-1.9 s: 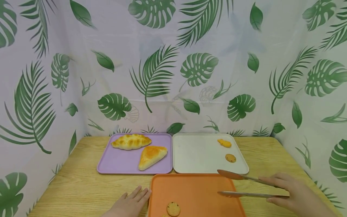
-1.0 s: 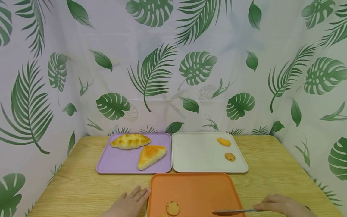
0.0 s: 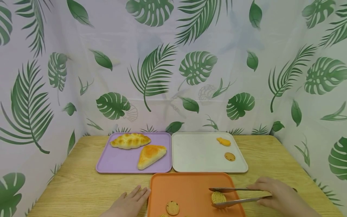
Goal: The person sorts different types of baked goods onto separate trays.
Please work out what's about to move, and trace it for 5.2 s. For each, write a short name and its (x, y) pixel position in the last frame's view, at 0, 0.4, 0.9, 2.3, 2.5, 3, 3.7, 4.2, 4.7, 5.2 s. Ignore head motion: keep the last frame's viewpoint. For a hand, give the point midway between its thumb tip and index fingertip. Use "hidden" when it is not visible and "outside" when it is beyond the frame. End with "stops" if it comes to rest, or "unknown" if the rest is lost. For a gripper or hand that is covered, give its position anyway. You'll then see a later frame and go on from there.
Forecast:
metal tongs: (248, 195) (246, 179) (240, 161) (224, 139) (224, 139) (231, 145) (242, 172) (238, 196) (231, 207) (233, 208)
round waffle-pattern cookie: (219, 198) (216, 182) (212, 162) (208, 140) stops
right hand: (248, 189) (246, 175) (240, 157) (229, 138) (230, 138) (236, 143) (243, 169) (239, 188) (235, 202) (237, 203)

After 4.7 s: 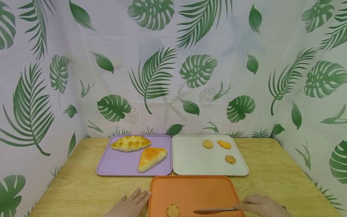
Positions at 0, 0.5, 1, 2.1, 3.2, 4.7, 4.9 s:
metal tongs: (232, 211) (234, 212) (239, 202) (241, 164) (236, 169) (196, 197) (197, 196)
small golden speckled cookie: hidden hidden (205, 205) (213, 161) hidden (214, 161) (214, 161)
right hand: (236, 205) (237, 206) (239, 195) (242, 162) (236, 166) (204, 190) (204, 189)

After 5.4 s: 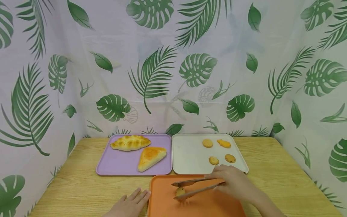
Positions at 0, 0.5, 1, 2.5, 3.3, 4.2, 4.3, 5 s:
metal tongs: (205, 184) (207, 184) (209, 179) (209, 142) (213, 143) (223, 179) (223, 185) (216, 209)
round chocolate chip cookie: (181, 193) (183, 193) (184, 188) (194, 143) stops
right hand: (211, 179) (213, 178) (214, 174) (215, 140) (219, 141) (227, 174) (227, 179) (221, 202)

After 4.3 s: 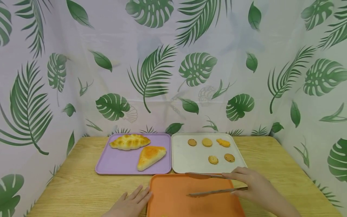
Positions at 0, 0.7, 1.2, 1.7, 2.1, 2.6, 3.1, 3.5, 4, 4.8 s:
metal tongs: (222, 184) (215, 208) (213, 208) (213, 197) (218, 181) (223, 161) (220, 156) (219, 155) (219, 159) (200, 187)
pale plain round cookie: hidden hidden (185, 215) (185, 205) (189, 186) (196, 163) (196, 159) stops
right hand: (227, 178) (220, 201) (217, 200) (218, 191) (221, 176) (225, 158) (222, 153) (222, 151) (221, 156) (205, 180)

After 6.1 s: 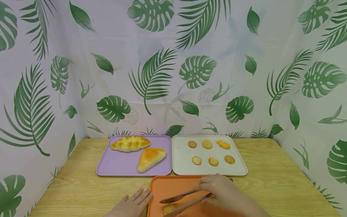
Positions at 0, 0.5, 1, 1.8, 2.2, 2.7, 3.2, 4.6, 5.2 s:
metal tongs: (194, 198) (195, 196) (196, 195) (200, 189) (201, 186) (201, 184) (201, 185) (199, 144) (195, 141)
golden swirl cookie: (169, 210) (172, 208) (174, 206) (177, 199) (177, 195) (178, 194) (178, 194) (180, 146) (180, 143)
right hand: (200, 190) (201, 189) (203, 187) (206, 183) (207, 180) (206, 179) (206, 179) (206, 142) (203, 138)

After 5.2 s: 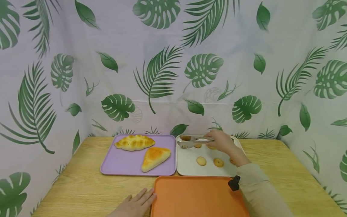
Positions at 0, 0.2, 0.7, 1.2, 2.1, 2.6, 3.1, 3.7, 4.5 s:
metal tongs: (200, 141) (199, 141) (202, 142) (213, 162) (213, 208) (204, 215) (206, 211) (203, 212) (209, 188)
right hand: (208, 139) (207, 138) (210, 142) (218, 158) (218, 200) (212, 209) (211, 204) (208, 203) (214, 183)

